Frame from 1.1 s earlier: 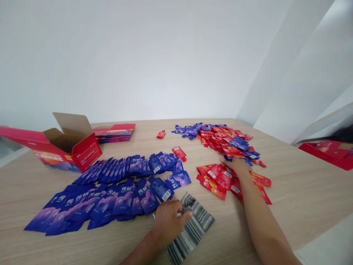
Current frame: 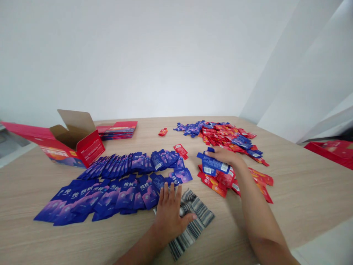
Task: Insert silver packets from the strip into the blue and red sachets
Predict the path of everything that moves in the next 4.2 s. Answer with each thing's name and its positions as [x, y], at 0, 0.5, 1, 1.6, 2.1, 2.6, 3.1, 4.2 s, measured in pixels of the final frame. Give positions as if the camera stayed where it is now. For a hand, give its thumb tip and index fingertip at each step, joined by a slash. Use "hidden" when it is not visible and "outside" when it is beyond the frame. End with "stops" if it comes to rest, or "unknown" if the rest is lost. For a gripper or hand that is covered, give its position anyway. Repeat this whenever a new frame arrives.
grey striped cloth: [189, 222] [192, 221] [192, 221] [198, 236] [194, 239] [186, 244] [186, 244] [164, 222]
blue sachet: [160, 183] [171, 181] [171, 181] [184, 192] [185, 201] [183, 214] stops
blue sachet with purple print: [181, 176] [181, 176] [188, 176] [193, 189] stops
pair of blue sachets: [214, 163] [218, 185] stops
blue bottle-shaped sachet: hidden hidden hidden [219, 154] [203, 148] [154, 186] [171, 188] [181, 183]
left hand: [193, 215]/[180, 185] [198, 231]/[191, 198] [192, 221]/[185, 189] [199, 252]/[202, 212] [198, 218]/[190, 199] [147, 172]/[163, 174] [166, 183]/[172, 179] [155, 187]/[161, 196]
right hand: [206, 153]/[209, 157] [211, 157]/[212, 154] [216, 156]/[218, 152] [217, 155]/[222, 153] [206, 145]/[206, 150] [161, 193]/[152, 186] [171, 188]/[169, 178] [178, 179]/[174, 176]

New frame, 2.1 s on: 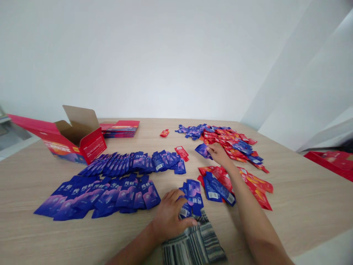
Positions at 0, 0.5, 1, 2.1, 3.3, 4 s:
grey striped cloth: [193, 241] [186, 246] [186, 246] [166, 223] [161, 184] [168, 190]
blue sachet: [185, 203] [184, 216] stops
blue bottle-shaped sachet: [204, 151] [155, 187] [171, 189] [181, 185] [178, 182] [184, 178]
left hand: [197, 221]/[190, 202] [149, 172]/[164, 175] [167, 184]/[173, 180] [157, 187]/[162, 197] [153, 179]/[161, 172] [162, 180]/[175, 178]
right hand: [207, 148]/[207, 153] [162, 194]/[153, 187] [173, 189]/[170, 179] [178, 181]/[174, 178] [178, 172]/[174, 172] [187, 170]/[180, 167]

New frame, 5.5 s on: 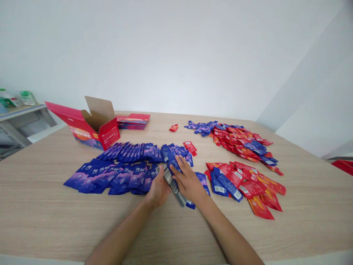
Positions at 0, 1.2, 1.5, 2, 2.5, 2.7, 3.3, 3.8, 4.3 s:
grey striped cloth: [173, 185] [165, 173] [164, 163] [171, 179] [168, 177] [165, 172] [169, 174] [172, 161] [169, 177]
blue bottle-shaped sachet: [175, 163] [174, 181] [172, 185] [175, 184] [177, 175] [175, 174] [175, 169] [164, 170] [170, 169]
left hand: [164, 166]/[175, 164] [165, 165]/[175, 164] [152, 159]/[165, 159] [168, 169]/[182, 168] [160, 167]/[181, 166] [154, 164]/[169, 173] [159, 167]/[179, 167] [148, 161]/[172, 163] [154, 161]/[175, 160]
right hand: [175, 176]/[169, 166] [168, 195]/[167, 167] [169, 195]/[163, 172] [168, 203]/[169, 169] [168, 199]/[171, 169] [166, 199]/[170, 171] [175, 181]/[175, 165] [169, 187]/[166, 172] unknown

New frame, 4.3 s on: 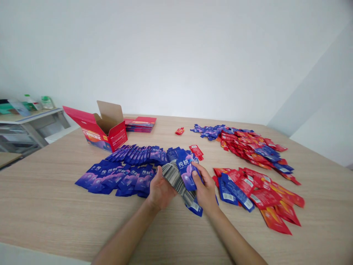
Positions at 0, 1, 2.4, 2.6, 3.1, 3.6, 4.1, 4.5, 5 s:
grey striped cloth: [175, 180] [181, 190] [179, 188] [174, 183] [183, 191] [170, 176] [178, 187] [174, 174] [172, 168]
blue bottle-shaped sachet: [176, 172] [186, 170] [183, 170] [181, 169] [183, 167] [179, 181] [181, 177] [176, 177] [178, 186]
left hand: [161, 164]/[182, 163] [169, 167]/[188, 166] [160, 165]/[185, 165] [152, 163]/[178, 162] [166, 169]/[189, 168] [156, 166]/[182, 166] [165, 169]/[189, 171] [152, 164]/[179, 164] [152, 163]/[178, 164]

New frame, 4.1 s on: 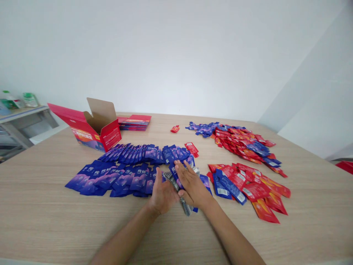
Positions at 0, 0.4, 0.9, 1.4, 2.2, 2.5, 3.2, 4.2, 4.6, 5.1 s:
grey striped cloth: [174, 185] [170, 173] [168, 167] [169, 172] [173, 173] [175, 173] [180, 178] [176, 185] [175, 183] [177, 165]
blue bottle-shaped sachet: [176, 175] [172, 176] [174, 185] [175, 186] [194, 166] [200, 161] [204, 159] [174, 166] [172, 165] [164, 181]
left hand: [161, 168]/[185, 169] [147, 163]/[174, 162] [147, 163]/[174, 162] [155, 166]/[182, 166] [161, 165]/[169, 159] [160, 162]/[172, 161] [174, 178]/[179, 165] [171, 170]/[183, 167] [161, 170]/[188, 172] [147, 166]/[171, 167]
right hand: [177, 195]/[174, 168] [176, 199]/[170, 172] [171, 205]/[168, 177] [172, 202]/[167, 173] [200, 170]/[198, 152] [216, 162]/[193, 152] [217, 159]/[202, 151] [174, 189]/[173, 166] [174, 200]/[171, 172] [173, 197]/[164, 178]

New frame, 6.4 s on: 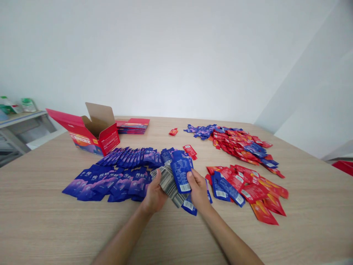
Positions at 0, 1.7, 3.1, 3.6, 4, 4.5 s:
grey striped cloth: [169, 183] [151, 164] [167, 184] [167, 183] [165, 182] [154, 174]
blue bottle-shaped sachet: [182, 172] [193, 168] [203, 174] stops
left hand: [162, 167]/[176, 165] [125, 160]/[140, 150] [149, 165]/[161, 162] [150, 164]/[162, 164] [147, 164]/[160, 163] [133, 161]/[147, 157]
right hand: [188, 172]/[183, 171] [198, 166]/[197, 160] [193, 167]/[191, 172] [197, 168]/[187, 167] [197, 166]/[187, 166] [195, 167]/[195, 171]

